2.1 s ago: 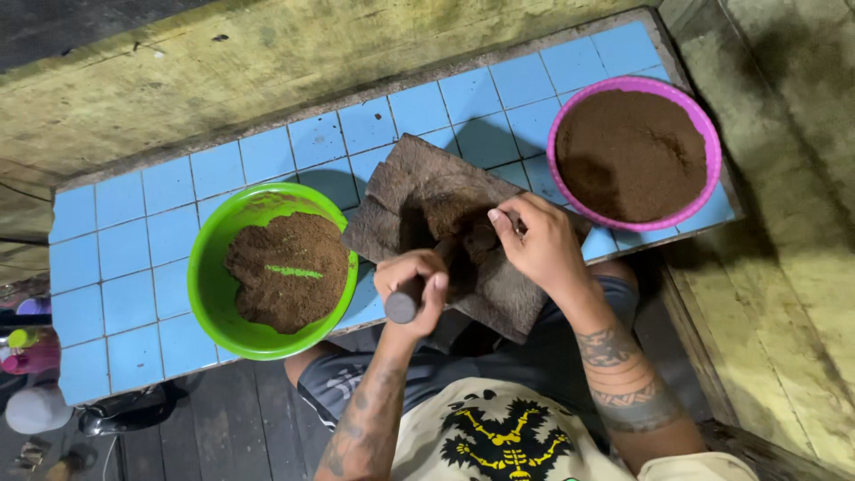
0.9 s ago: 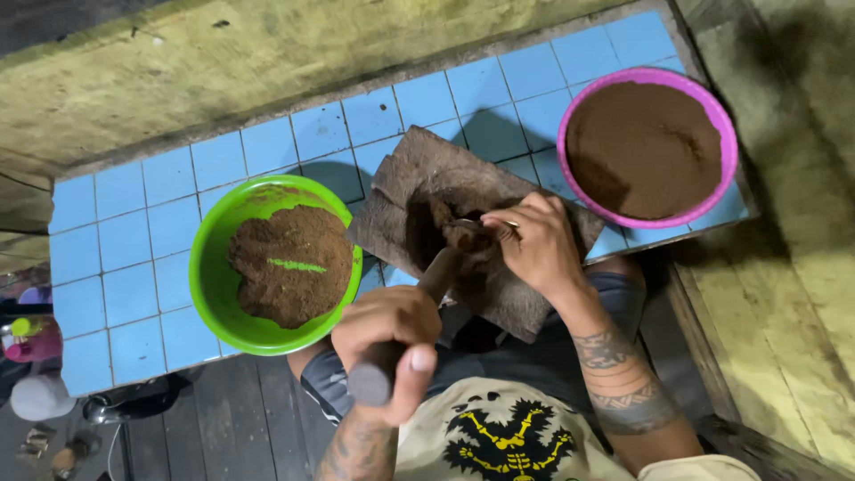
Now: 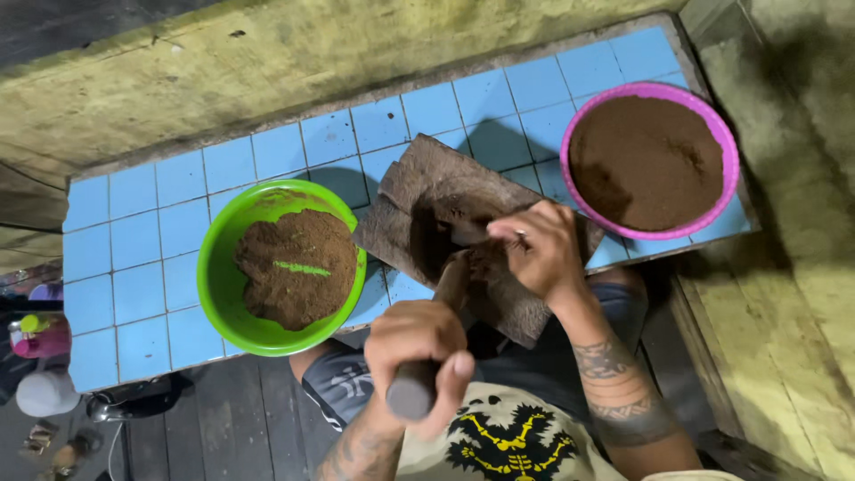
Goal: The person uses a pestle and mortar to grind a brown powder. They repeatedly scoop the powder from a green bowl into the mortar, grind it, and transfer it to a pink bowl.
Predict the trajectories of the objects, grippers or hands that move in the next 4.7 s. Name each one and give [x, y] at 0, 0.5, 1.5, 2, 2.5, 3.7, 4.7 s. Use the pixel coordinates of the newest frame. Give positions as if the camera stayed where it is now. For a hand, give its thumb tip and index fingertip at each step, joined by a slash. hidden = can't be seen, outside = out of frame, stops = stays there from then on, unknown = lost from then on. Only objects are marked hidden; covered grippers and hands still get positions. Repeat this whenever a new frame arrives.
dark wooden pestle: [440, 313] [439, 316] [440, 334] [437, 325] [449, 316] [454, 287] [459, 314]
metal spoon: [505, 234] [500, 221] [484, 234] [490, 233] [495, 219] [478, 234] [494, 226]
left hand: [470, 354]/[440, 375] [457, 350]/[445, 386] [479, 394]/[451, 411] [470, 363]/[439, 388] [496, 359]/[461, 383] [475, 305]/[464, 336] [503, 371]/[471, 390]
right hand: [499, 231]/[491, 233] [497, 221]/[489, 223] [486, 239]/[471, 235] [494, 231]/[489, 237] [507, 230]/[486, 219] [476, 236]/[476, 232] [494, 229]/[484, 224]

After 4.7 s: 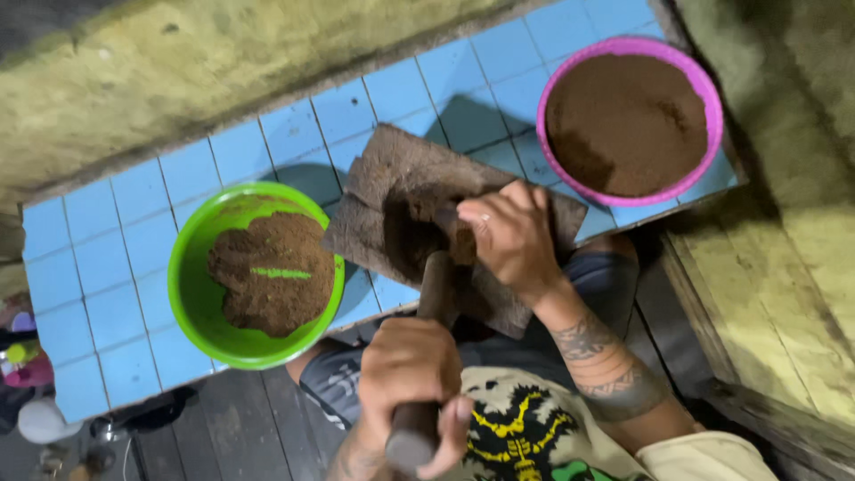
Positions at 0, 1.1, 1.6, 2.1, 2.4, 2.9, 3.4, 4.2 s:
dark wooden pestle: [427, 331] [425, 306] [388, 266] [378, 268] [398, 317] [401, 336] [424, 356] [413, 307]
metal spoon: [470, 216] [495, 212] [493, 250] [474, 233] hidden hidden hidden hidden
left hand: [478, 397]/[448, 413] [455, 333]/[448, 360] [398, 259]/[401, 291] [370, 254]/[380, 289] [401, 352]/[402, 372] [426, 375]/[418, 393] [462, 414]/[443, 428] [431, 323]/[426, 356]
right hand: [470, 221]/[460, 214] [490, 200]/[490, 202] [487, 242]/[482, 244] [476, 230]/[477, 232] [508, 224]/[486, 216] [463, 218]/[456, 222] [473, 221]/[458, 219] [470, 216]/[460, 225]

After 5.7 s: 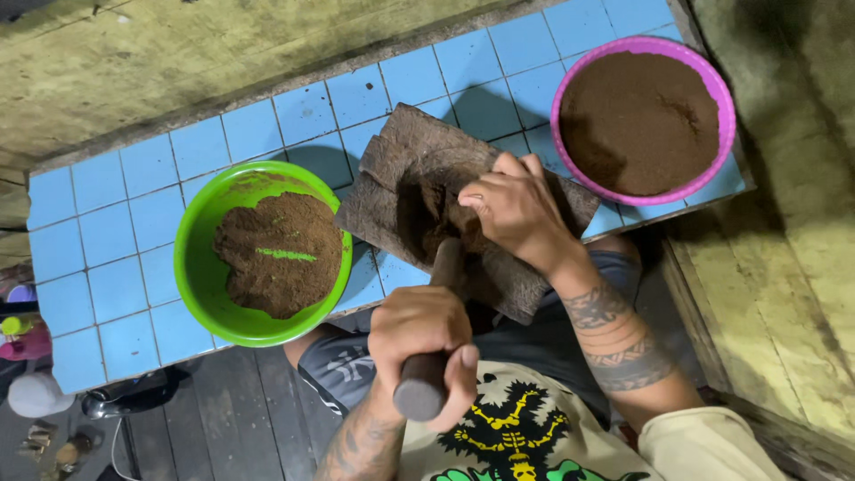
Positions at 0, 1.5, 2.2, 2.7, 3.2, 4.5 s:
dark wooden pestle: [437, 306] [443, 304] [439, 274] [420, 264] [435, 293] [427, 274]
metal spoon: [473, 203] [485, 180] [483, 178] [493, 166] hidden [492, 162]
left hand: [476, 346]/[450, 366] [474, 353]/[455, 376] [466, 287]/[454, 312] [440, 259]/[436, 288] [471, 303]/[459, 340] [446, 281]/[437, 309]
right hand: [463, 200]/[466, 214] [500, 181]/[463, 182] [479, 169]/[469, 175] [487, 163]/[484, 171] [473, 179]/[475, 187] [481, 160]/[484, 165]

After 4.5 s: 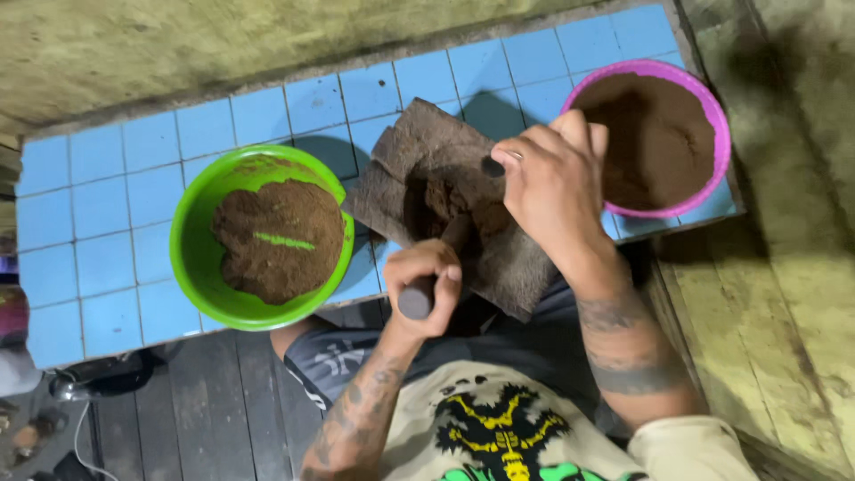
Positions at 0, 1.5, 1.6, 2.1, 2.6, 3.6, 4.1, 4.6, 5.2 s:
dark wooden pestle: [440, 257] [434, 268] [438, 291] [448, 275] [450, 276] [457, 248] [460, 243] [458, 252] [439, 221]
metal spoon: [508, 158] hidden hidden hidden [494, 187] [495, 169] [516, 168] [480, 169] [518, 162]
left hand: [459, 265]/[446, 293] [456, 284]/[445, 319] [465, 326]/[447, 358] [478, 310]/[452, 332] [473, 319]/[447, 340] [481, 325]/[467, 349] [481, 266]/[471, 293] [484, 279]/[465, 301] [463, 218]/[436, 243]
right hand: [498, 154]/[500, 160] [449, 177]/[441, 193] [449, 180]/[442, 197] [493, 204]/[489, 218] [489, 174]/[481, 181] [488, 166]/[484, 169] [513, 158]/[510, 168] [483, 161]/[478, 174] [530, 148]/[524, 154]

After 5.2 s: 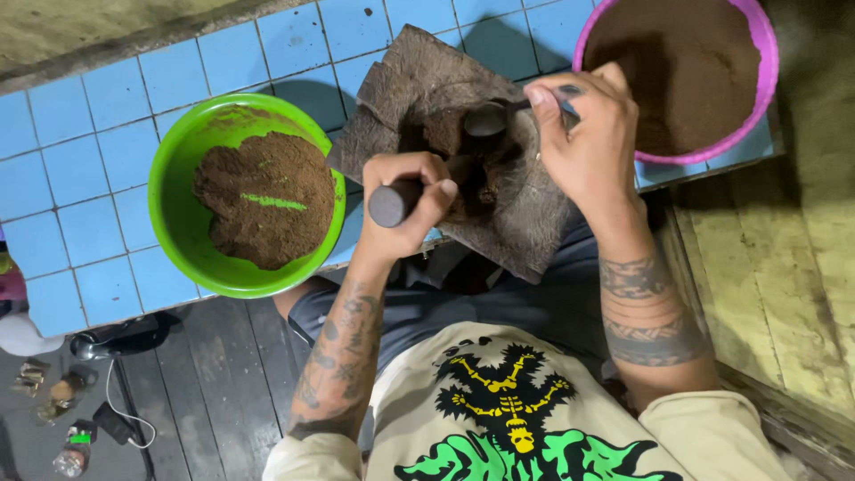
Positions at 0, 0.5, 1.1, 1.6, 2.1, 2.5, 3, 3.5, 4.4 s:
dark wooden pestle: [427, 184] [406, 176] [402, 193] [423, 218] [416, 228] [435, 247] [435, 247] [458, 265] [444, 255]
metal spoon: [521, 106] [539, 178] [533, 165] [521, 120] [488, 142] [483, 150] [483, 149] [487, 145] [495, 138]
left hand: [455, 179]/[426, 210] [405, 202]/[406, 231] [405, 207]/[402, 236] [435, 223]/[424, 258] [427, 233]/[420, 265] [472, 264]/[453, 286] [462, 248]/[446, 274] [495, 271]/[471, 300] [480, 265]/[458, 289]
right hand: [536, 87]/[529, 95] [566, 181]/[562, 168] [527, 168]/[521, 165] [514, 111]/[505, 109] [488, 141]/[482, 149] [487, 150]/[482, 150] [499, 145]/[485, 147] [478, 150]/[481, 157] [487, 135]/[477, 134]

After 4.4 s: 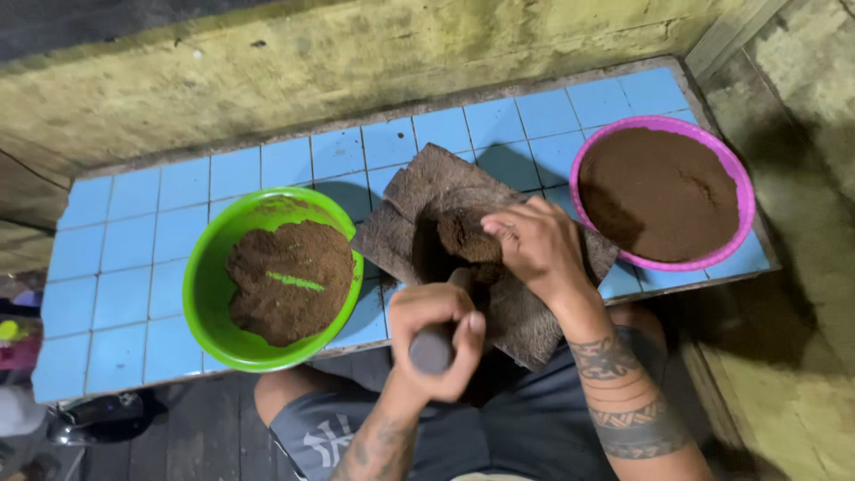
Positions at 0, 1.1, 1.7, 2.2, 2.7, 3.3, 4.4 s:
dark wooden pestle: [448, 306] [452, 283] [441, 325] [444, 329] [443, 323] [454, 302] [447, 317]
left hand: [479, 315]/[459, 342] [472, 273]/[452, 311] [476, 336]/[456, 369] [486, 355]/[448, 392] [471, 333]/[445, 376] [464, 301]/[456, 336] [477, 340]/[452, 368]
right hand: [492, 223]/[484, 224] [516, 229]/[498, 216] [488, 227]/[490, 238] [485, 219]/[485, 224] [516, 213]/[509, 223] [490, 230]/[489, 233] [483, 232]/[478, 243]

